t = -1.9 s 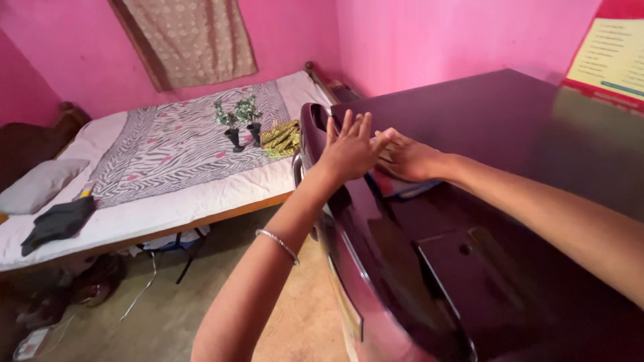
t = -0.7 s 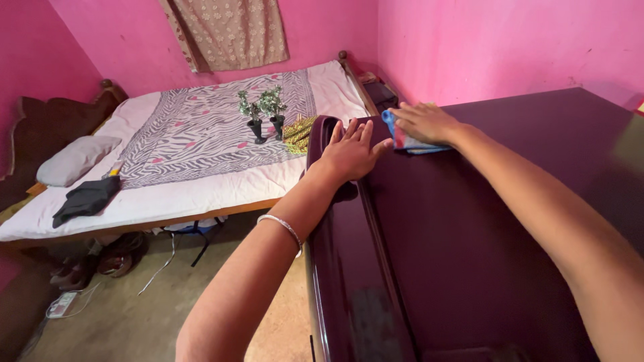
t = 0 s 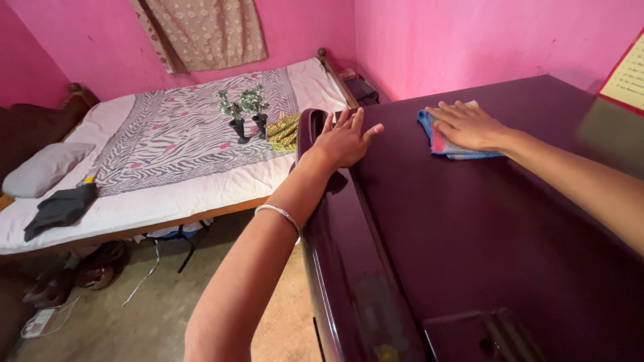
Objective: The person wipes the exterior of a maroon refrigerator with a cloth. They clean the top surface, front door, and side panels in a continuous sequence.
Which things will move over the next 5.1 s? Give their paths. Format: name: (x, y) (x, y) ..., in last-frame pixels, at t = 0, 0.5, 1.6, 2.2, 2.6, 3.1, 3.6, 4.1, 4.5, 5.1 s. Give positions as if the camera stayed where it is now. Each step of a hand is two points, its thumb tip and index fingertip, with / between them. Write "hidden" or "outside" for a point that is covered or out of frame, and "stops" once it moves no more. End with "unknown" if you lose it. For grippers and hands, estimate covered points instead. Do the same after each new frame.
blue and pink cloth: (455, 135) (425, 178) (497, 141) (418, 162) (405, 140) (434, 118) (483, 109) (554, 112) (531, 132) (437, 198)
left hand: (378, 130)/(359, 109) (403, 149)/(385, 122) (450, 179)/(414, 167) (419, 189)/(402, 109) (413, 189)/(391, 116) (417, 186)/(392, 123) (419, 186)/(397, 124) (420, 188)/(396, 125) (440, 154)/(410, 117) (436, 133)/(409, 110)
right hand: (435, 124)/(430, 107) (396, 167)/(395, 140) (473, 127)/(471, 108) (390, 166)/(379, 115) (386, 136)/(372, 113) (417, 107)/(413, 95) (466, 95)/(460, 84) (536, 96)/(535, 83) (512, 117)/(507, 100) (413, 193)/(404, 166)

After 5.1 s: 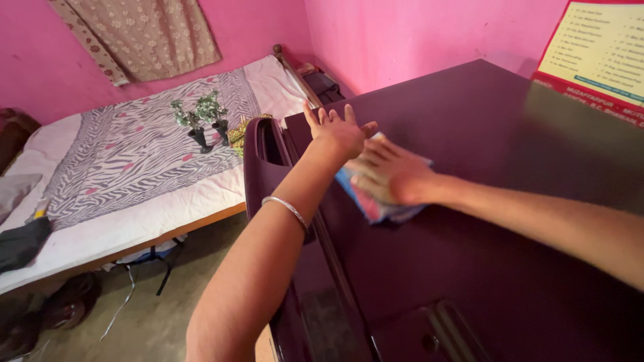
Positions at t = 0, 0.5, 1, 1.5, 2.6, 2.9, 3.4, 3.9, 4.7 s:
blue and pink cloth: (382, 186) (422, 173) (513, 117) (403, 132) (433, 102) (464, 98) (347, 149) (350, 198) (383, 233)
left hand: (373, 123)/(347, 104) (376, 134)/(375, 121) (374, 127)/(346, 112) (372, 114)/(344, 99) (366, 122)/(331, 106) (368, 112)/(333, 97) (359, 114)/(365, 102) (375, 98)/(362, 87) (434, 188)/(397, 146)
right hand: (359, 184)/(348, 159) (396, 162)/(378, 142) (493, 103)/(485, 89) (387, 123)/(378, 108) (415, 91)/(411, 79) (440, 86)/(441, 72) (314, 137)/(315, 110) (323, 200)/(305, 176) (368, 230)/(373, 218)

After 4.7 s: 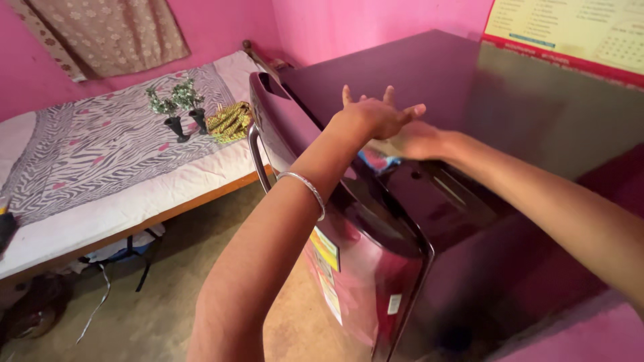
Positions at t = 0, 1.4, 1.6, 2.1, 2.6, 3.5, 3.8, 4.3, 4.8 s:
blue and pink cloth: (383, 156) (494, 192) (509, 164) (560, 135) (440, 151) (433, 92) (453, 83) (529, 93) (404, 135)
left hand: (423, 107)/(392, 87) (421, 150)/(386, 121) (421, 151)/(385, 121) (418, 141)/(381, 114) (426, 140)/(393, 109) (424, 122)/(389, 97) (420, 124)/(385, 101) (420, 120)/(384, 96) (419, 105)/(386, 82)
right hand: (373, 151)/(374, 148) (468, 180)/(443, 154) (489, 154)/(470, 130) (537, 118)/(535, 100) (415, 142)/(399, 119) (417, 82)/(406, 71) (438, 72)/(432, 61) (511, 81)/(509, 66) (382, 128)/(369, 110)

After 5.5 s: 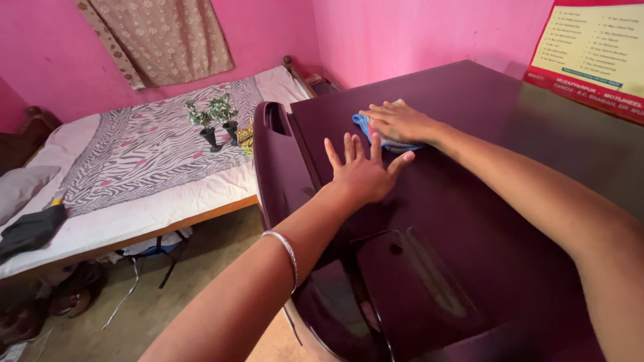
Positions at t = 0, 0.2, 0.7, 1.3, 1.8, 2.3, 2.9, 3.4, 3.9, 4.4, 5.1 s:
blue and pink cloth: (386, 132) (394, 125) (413, 117) (451, 111) (533, 116) (616, 152) (588, 187) (461, 215) (522, 290) (574, 238) (309, 268)
left hand: (410, 159)/(371, 133) (408, 159)/(370, 134) (404, 157)/(364, 135) (401, 156)/(362, 136) (406, 155)/(366, 133) (416, 147)/(375, 126) (441, 143)/(398, 119) (433, 142)/(392, 121) (428, 154)/(386, 132) (416, 165)/(374, 125) (293, 170)/(296, 145)
right hand: (373, 124)/(363, 111) (381, 117)/(371, 105) (399, 108)/(390, 97) (437, 100)/(429, 89) (518, 99)/(510, 89) (596, 132)/(594, 113) (563, 171)/(565, 142) (433, 211)/(417, 179) (488, 273)/(463, 227) (565, 220)/(537, 191) (287, 242)/(273, 197)

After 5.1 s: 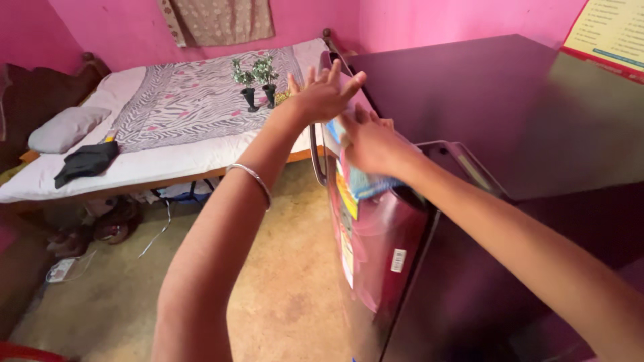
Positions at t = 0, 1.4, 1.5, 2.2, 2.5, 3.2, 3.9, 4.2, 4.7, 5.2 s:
blue and pink cloth: (359, 166) (369, 184) (368, 192) (401, 203) (401, 214) (459, 245) (599, 218) outside (424, 276) (560, 263)
left hand: (358, 86)/(361, 70) (360, 129)/(346, 140) (362, 138)/(352, 143) (372, 189)/(372, 168) (384, 197)/(375, 181) (483, 197)/(484, 155) (488, 212)/(471, 146) (494, 214)/(480, 151) (527, 218)/(518, 159) (554, 219)/(534, 153)
right hand: (346, 141)/(340, 105) (352, 155)/(357, 131) (347, 165)/(354, 141) (360, 192)/(370, 163) (386, 205)/(386, 178) (468, 235)/(483, 195) (618, 213)/(614, 176) outside (428, 273)/(449, 244) (563, 262)/(601, 236)

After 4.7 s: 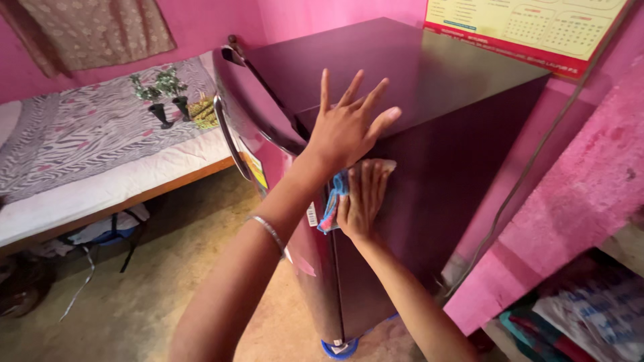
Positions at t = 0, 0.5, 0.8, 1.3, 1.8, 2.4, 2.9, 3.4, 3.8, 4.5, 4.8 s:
blue and pink cloth: (344, 195) (435, 161) (465, 168) (359, 206) (450, 121) (485, 153) (391, 181) (350, 155) (359, 166) (388, 149) (388, 145)
left hand: (392, 118)/(380, 80) (409, 115)/(388, 74) (409, 114)/(387, 72) (412, 114)/(392, 71) (429, 116)/(409, 74) (465, 136)/(442, 91) (421, 143)/(397, 98) (358, 137)/(344, 88) (365, 141)/(353, 85) (372, 146)/(369, 90) (368, 155)/(369, 98)
right hand: (346, 192)/(356, 164) (436, 158)/(454, 134) (469, 160)/(493, 146) (357, 205)/(374, 181) (453, 117)/(470, 89) (493, 139)/(514, 132) (369, 175)/(401, 165) (348, 147)/(379, 131) (362, 161)/(389, 148) (357, 152)/(383, 144) (352, 162)/(379, 153)

